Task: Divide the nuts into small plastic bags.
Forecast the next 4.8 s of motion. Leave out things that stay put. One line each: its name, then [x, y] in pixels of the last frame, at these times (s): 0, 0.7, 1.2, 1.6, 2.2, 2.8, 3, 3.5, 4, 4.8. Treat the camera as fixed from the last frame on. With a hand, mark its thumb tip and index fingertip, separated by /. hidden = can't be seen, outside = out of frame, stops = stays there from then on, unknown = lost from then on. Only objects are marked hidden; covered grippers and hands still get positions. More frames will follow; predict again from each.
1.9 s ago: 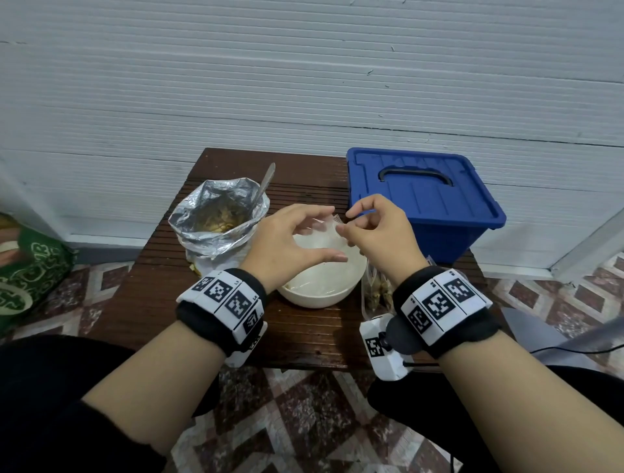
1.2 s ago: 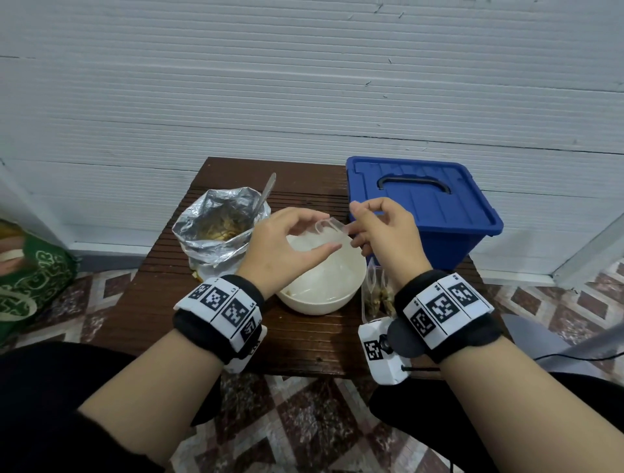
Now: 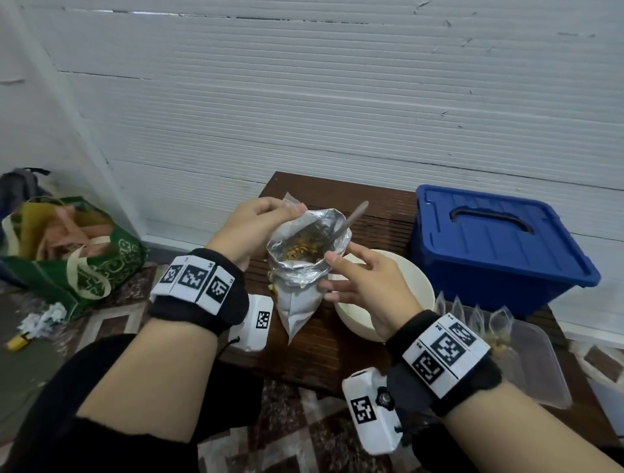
metal spoon: [346, 224] [346, 224] [335, 233] [336, 248] [350, 235] [357, 209] [352, 207] [348, 203] [342, 183] [318, 239]
small clear plastic bag: [290, 203] [303, 209] [300, 209] [300, 209] [289, 211] [293, 229] [296, 231] [298, 226] [293, 213] [290, 208]
left hand: [308, 211]/[302, 216] [319, 217]/[313, 221] [323, 217]/[313, 217] [319, 217]/[313, 219] [307, 223]/[301, 203] [311, 245]/[306, 216] [318, 249]/[312, 218] [318, 235]/[309, 218] [316, 224]/[305, 212] [307, 219]/[303, 213]
right hand: [326, 257]/[327, 246] [346, 235]/[359, 219] [348, 218]/[341, 219] [338, 237]/[332, 245] [391, 212]/[380, 218] [394, 185]/[383, 190] [379, 184]/[371, 193] [376, 176]/[368, 187] [377, 157]/[368, 155] [320, 225]/[315, 227]

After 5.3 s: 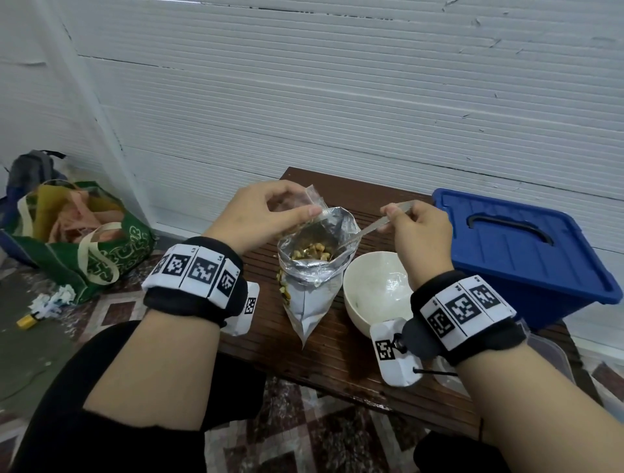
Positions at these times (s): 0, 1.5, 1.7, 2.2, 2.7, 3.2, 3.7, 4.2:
metal spoon: [363, 232] [400, 172] [367, 207] [352, 235] [371, 226] [379, 203] [358, 204] [378, 174]
small clear plastic bag: [305, 202] [304, 202] [304, 202] [305, 205] [302, 204] [306, 222] [308, 227] [306, 211]
left hand: [325, 213]/[317, 206] [323, 210]/[311, 203] [323, 209]/[312, 203] [325, 212]/[313, 211] [322, 211]/[311, 209] [325, 235]/[316, 218] [331, 242]/[319, 218] [324, 220]/[309, 208]
right hand: [391, 206]/[378, 214] [449, 146]/[437, 146] [395, 173]/[386, 181] [357, 220]/[350, 232] [414, 194]/[399, 200] [418, 173]/[406, 179] [387, 179]/[375, 185] [417, 145]/[406, 149]

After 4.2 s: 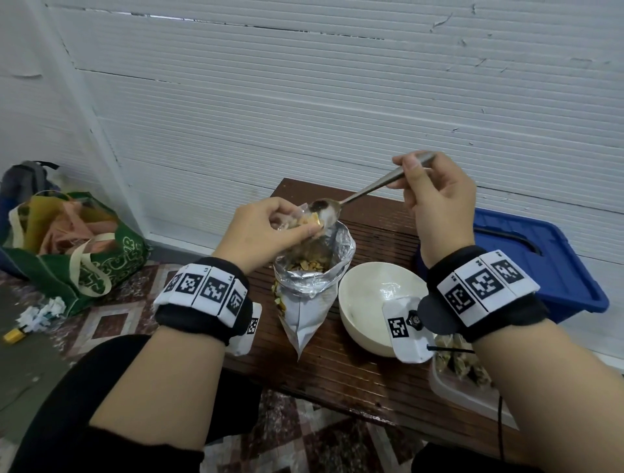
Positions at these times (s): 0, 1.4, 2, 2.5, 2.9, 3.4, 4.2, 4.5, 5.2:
metal spoon: [371, 187] hidden [360, 241] stops
small clear plastic bag: [301, 223] [424, 259] outside outside outside outside outside stops
small clear plastic bag: hidden hidden hidden hidden hidden hidden [402, 312] [437, 299] [463, 296]
left hand: [319, 232]/[305, 221] [388, 221]/[382, 197] [490, 285]/[473, 245] [431, 303]/[426, 291] [409, 306]/[405, 293] [404, 329]/[392, 291] [423, 304]/[406, 298] [449, 278]/[440, 273] [447, 243]/[455, 263]
right hand: [408, 160]/[397, 164] [419, 190]/[406, 214] [500, 249]/[502, 275] [591, 307]/[579, 326] [560, 346]/[561, 368] [549, 349]/[550, 366] [556, 313]/[550, 310] [487, 297]/[485, 292] [483, 307]/[485, 323]

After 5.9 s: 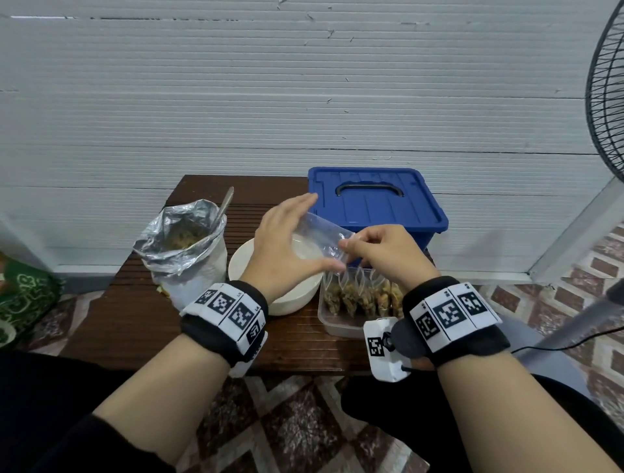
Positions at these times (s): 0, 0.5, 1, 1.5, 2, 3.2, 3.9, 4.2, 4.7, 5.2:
metal spoon: [221, 210] [221, 210] [221, 210] [221, 210] [221, 210] [221, 210] [196, 228] [194, 232] [226, 230] [248, 189]
small clear plastic bag: [324, 239] [342, 260] [329, 252] [319, 247] [254, 218] [167, 218] [159, 225] [152, 224] [154, 226] [155, 221]
left hand: [347, 267]/[318, 196] [352, 292]/[345, 238] [348, 274]/[330, 239] [336, 267]/[320, 233] [279, 237]/[265, 205] [192, 225]/[185, 214] [183, 239]/[178, 216] [171, 239]/[172, 215] [174, 239]/[175, 215] [177, 233]/[169, 209]
right hand: [338, 242]/[344, 259] [332, 246]/[343, 264] [335, 247]/[336, 257] [324, 232]/[330, 247] [295, 226]/[291, 241] [221, 232]/[237, 208] [209, 218]/[199, 216] [203, 216]/[199, 218] [252, 202]/[241, 206] [283, 160]/[274, 170]

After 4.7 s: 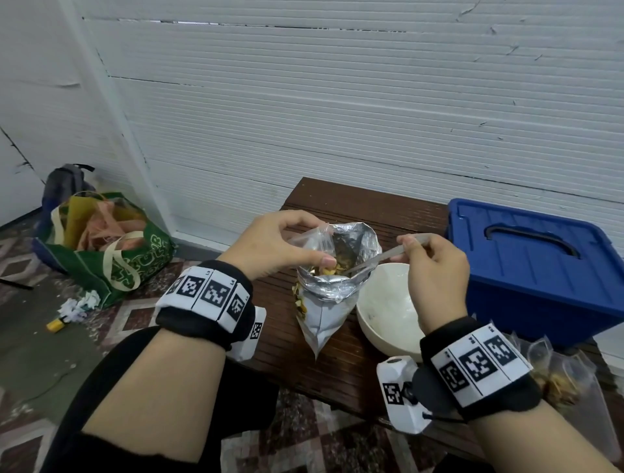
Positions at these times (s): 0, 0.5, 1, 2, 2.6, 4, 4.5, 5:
metal spoon: [372, 260] [406, 221] [372, 211] [347, 250] [377, 241] [387, 207] [349, 251] [369, 246]
small clear plastic bag: [316, 245] [315, 238] [323, 242] [315, 223] [308, 222] stops
left hand: [338, 266]/[332, 236] [337, 257]/[326, 228] [352, 260]/[340, 229] [338, 235]/[324, 224] [332, 235]/[319, 221] [330, 226]/[318, 223] stops
right hand: [409, 238]/[396, 239] [459, 199]/[442, 207] [404, 181]/[390, 188] [354, 234]/[347, 238] [420, 210]/[405, 218] [425, 168]/[415, 176] [353, 234]/[347, 238] [404, 213]/[389, 221]

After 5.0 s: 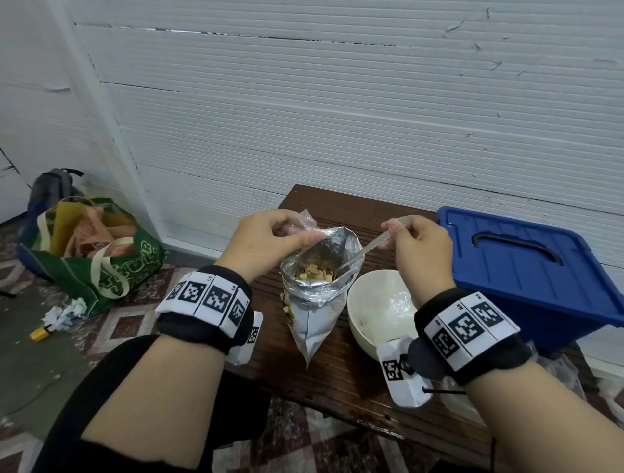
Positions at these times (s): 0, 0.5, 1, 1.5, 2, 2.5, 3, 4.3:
metal spoon: [361, 254] [386, 223] [381, 220] [365, 215] [397, 195] [354, 251] [361, 255] [361, 255]
small clear plastic bag: [302, 225] [305, 234] [305, 241] [316, 245] [308, 226] [310, 216] [353, 236] outside
left hand: [324, 236]/[312, 233] [324, 245]/[313, 238] [328, 261]/[317, 239] [353, 267]/[333, 238] [327, 235]/[313, 231] [326, 224]/[324, 211] [371, 219]/[376, 204] [466, 317]/[463, 312]
right hand: [394, 221]/[380, 229] [434, 196]/[419, 199] [426, 192]/[409, 196] [403, 183]/[388, 186] [451, 168]/[438, 167] [364, 232]/[360, 242] [407, 214]/[399, 233] outside

